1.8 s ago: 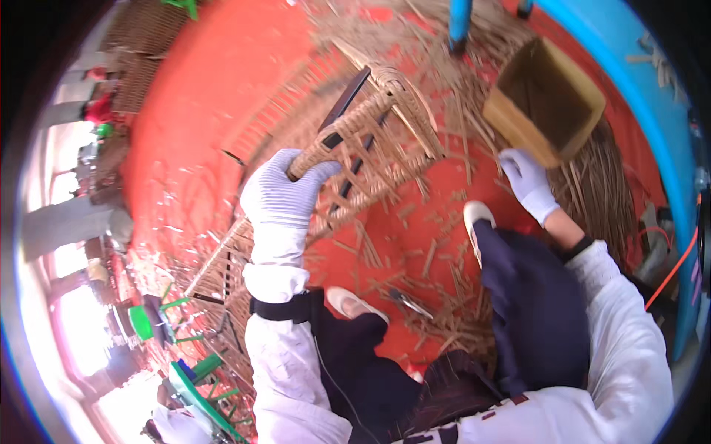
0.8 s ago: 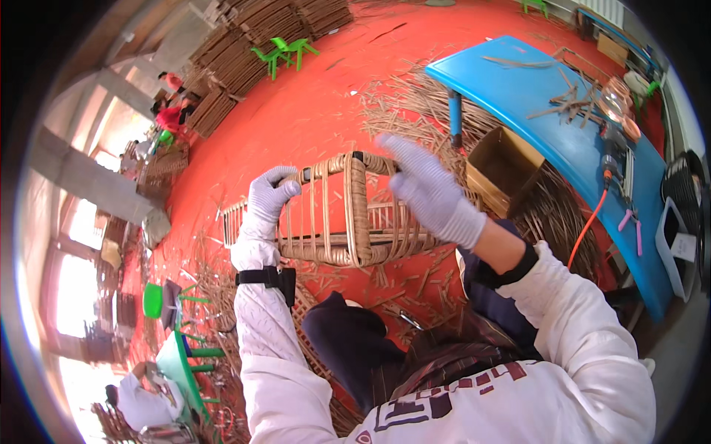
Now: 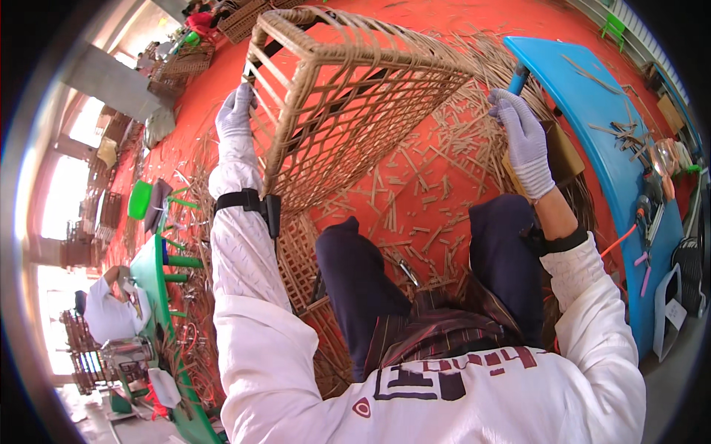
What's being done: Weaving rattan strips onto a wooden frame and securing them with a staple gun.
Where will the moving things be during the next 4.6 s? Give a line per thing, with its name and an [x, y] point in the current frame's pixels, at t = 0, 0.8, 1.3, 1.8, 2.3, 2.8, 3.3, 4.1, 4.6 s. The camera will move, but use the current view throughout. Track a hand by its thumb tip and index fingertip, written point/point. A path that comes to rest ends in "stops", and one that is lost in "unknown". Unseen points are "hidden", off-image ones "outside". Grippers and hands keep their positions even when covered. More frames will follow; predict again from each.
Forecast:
woven rattan frame with black rails: [355, 117] [362, 143] [403, 153] [403, 161] [375, 148] [456, 197] [476, 224] [464, 234] [465, 234]
left hand: [244, 86]/[255, 91] [445, 86]/[435, 79] [512, 153]/[494, 144] [259, 140]/[267, 140] [226, 98]/[239, 104] [511, 128]/[516, 109] [572, 255]/[582, 238] [532, 237]/[533, 224] [551, 247]/[550, 226]
right hand: [503, 105]/[495, 94] [432, 94]/[436, 65] [498, 166]/[497, 131] [498, 171]/[504, 157] [526, 161]/[536, 181] [527, 177]/[522, 166] [572, 175]/[554, 165] [582, 190]/[581, 184] [576, 214]/[568, 210]

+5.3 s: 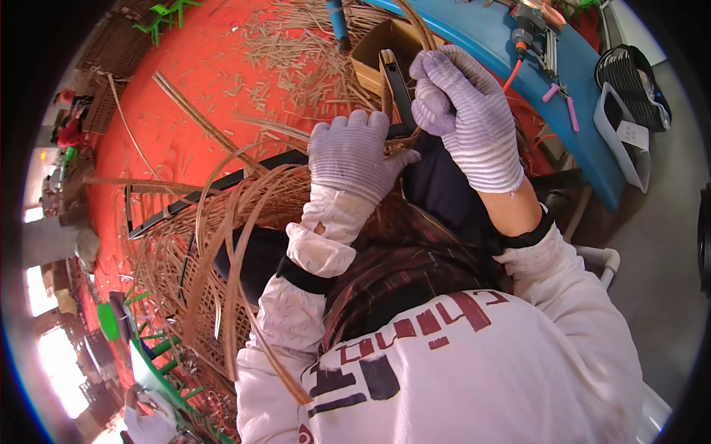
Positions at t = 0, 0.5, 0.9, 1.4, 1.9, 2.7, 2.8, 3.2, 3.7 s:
woven rattan frame with black rails: [278, 194] [259, 200] [260, 194] [256, 191] [252, 184] [304, 176] [301, 178] [265, 209] [248, 225]
left hand: [410, 157]/[377, 133] [408, 148]/[376, 139] [363, 234]/[361, 223] [178, 282]/[179, 280] [164, 277]/[168, 267] [183, 279]/[178, 265] [185, 274]/[178, 263] [189, 273]/[173, 270] [188, 273]/[160, 280]
right hand: [435, 56]/[416, 72] [422, 44]/[407, 41] [427, 77]/[414, 68] [417, 70]/[413, 60] [407, 1]/[406, 5] outside outside [467, 57]/[463, 57] [349, 143]/[344, 136]

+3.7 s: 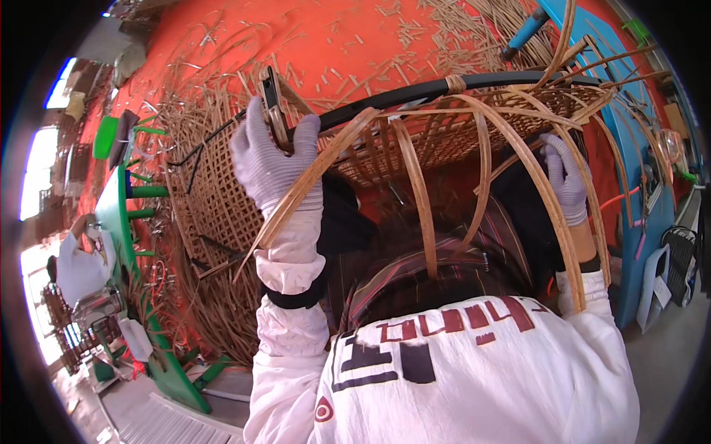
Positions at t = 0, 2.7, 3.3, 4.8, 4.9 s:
woven rattan frame with black rails: [433, 133] [420, 77] [504, 103] [566, 129] [569, 131]
short rattan strip: hidden [439, 181] [613, 202] [519, 213] [534, 215]
small metal hand tool: hidden [441, 165] [632, 172] [605, 209] [632, 195]
left hand: [308, 121]/[257, 103] [309, 24]/[304, 16] [360, 123]/[342, 114] [494, 191]/[477, 167] [492, 181]/[480, 163]
right hand: [547, 150]/[546, 142] [458, 188]/[461, 188] [611, 202]/[607, 198] [561, 245]/[544, 227] [581, 245]/[566, 228]

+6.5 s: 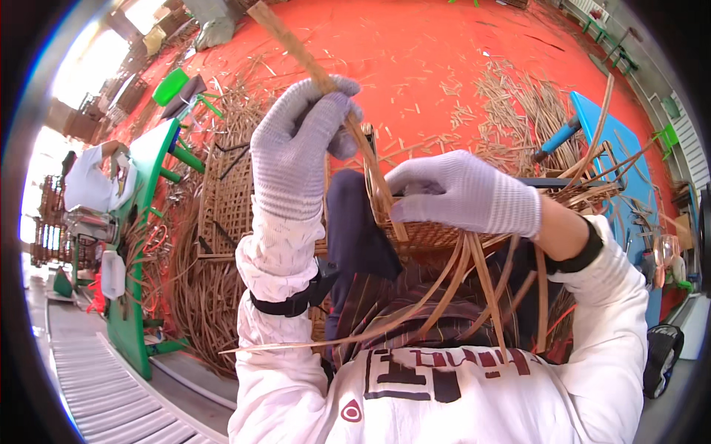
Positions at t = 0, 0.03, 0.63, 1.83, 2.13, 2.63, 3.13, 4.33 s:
woven rattan frame with black rails: [455, 228] [455, 228] [453, 217] [455, 219] [452, 222] [455, 225] [466, 223] [487, 212]
short rattan strip: [339, 105] [342, 103] [374, 106] [371, 122] [370, 119] [369, 119] [375, 127] [382, 117]
left hand: [327, 101]/[340, 92] [333, 97]/[345, 88] [382, 151]/[383, 141] [385, 155]/[387, 147] [384, 161]/[387, 149] [384, 166]/[387, 154] [387, 159]/[388, 146] [390, 157]/[393, 145]
right hand: [406, 202]/[401, 190] [396, 207]/[391, 195] [387, 176]/[389, 164] [388, 179]/[389, 171] [385, 179]/[395, 172] [387, 184]/[397, 175] [392, 195]/[393, 181] [379, 202]/[391, 185]

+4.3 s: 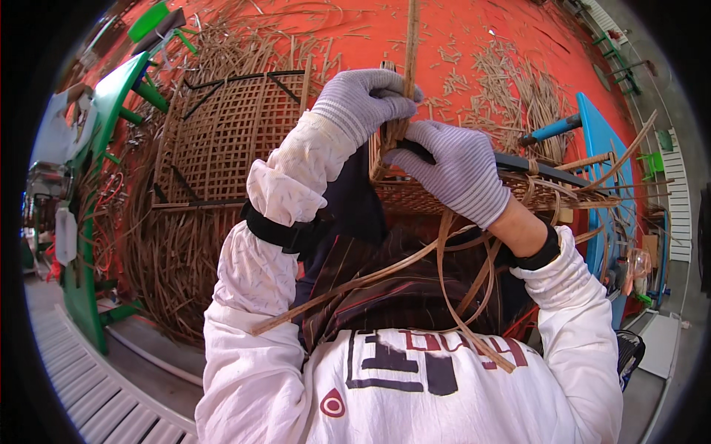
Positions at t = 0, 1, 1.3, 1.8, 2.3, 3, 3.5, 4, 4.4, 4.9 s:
grey pneumatic staple gun: [622, 283] [622, 283] [616, 280] [613, 279] [596, 269] [664, 305] [587, 160] [518, 130] [508, 127] [503, 126]
short rattan strip: [410, 61] [403, 66] [417, 46] [409, 58] [401, 70] [412, 39] [433, 46] [442, 45] stops
left hand: [409, 109]/[413, 96] [408, 109]/[410, 96] [411, 111]/[410, 102] [350, 102]/[353, 95] [380, 112]/[381, 105] [404, 116]/[403, 102] [417, 116]/[416, 99] [408, 112]/[415, 90] [411, 112]/[412, 98] [404, 110]/[412, 91]
right hand: [391, 160]/[407, 141] [420, 162]/[427, 134] [662, 239]/[668, 224] [622, 290]/[622, 292] [590, 271]/[591, 272] [679, 313]/[671, 320] [594, 240]/[576, 200] [516, 184]/[519, 193] [505, 183]/[510, 198] [503, 178]/[515, 202]

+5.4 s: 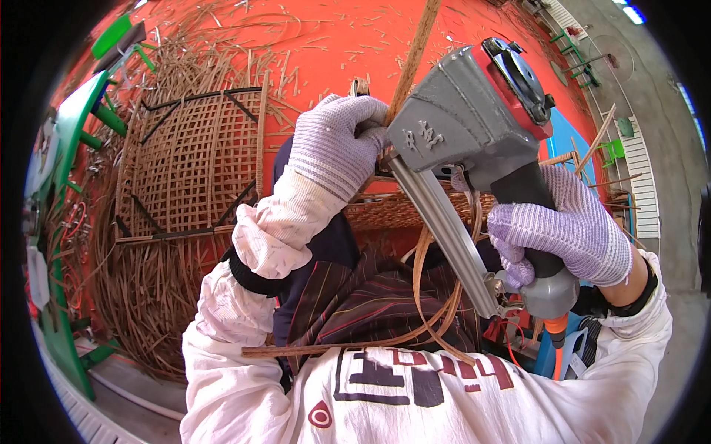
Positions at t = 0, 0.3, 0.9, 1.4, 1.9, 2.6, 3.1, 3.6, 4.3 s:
woven rattan frame with black rails: [400, 209] [400, 209] [400, 209] [400, 209] [400, 209] [400, 209] [400, 209] [526, 205] [484, 212]
grey pneumatic staple gun: [480, 147] [477, 147] [482, 149] [479, 146] [479, 146] [481, 148] [508, 169] [614, 269] [575, 279]
short rattan strip: [412, 62] [411, 63] [412, 62] [410, 63] [406, 64] [406, 69] [399, 69] [376, 103] [348, 112]
left hand: [383, 135]/[384, 118] [380, 132]/[384, 113] [380, 129]/[384, 106] [384, 132]/[383, 116] [381, 132]/[383, 114] [382, 138]/[384, 122] [378, 140]/[377, 121] [366, 169]/[374, 148] [328, 172]/[326, 146]
right hand: [492, 211]/[498, 230] [492, 211]/[502, 234] [492, 210]/[515, 249] [489, 206]/[515, 247] [488, 207]/[517, 253] [490, 212]/[520, 254] [510, 222]/[520, 256] [610, 276]/[604, 279] [578, 288]/[588, 286]

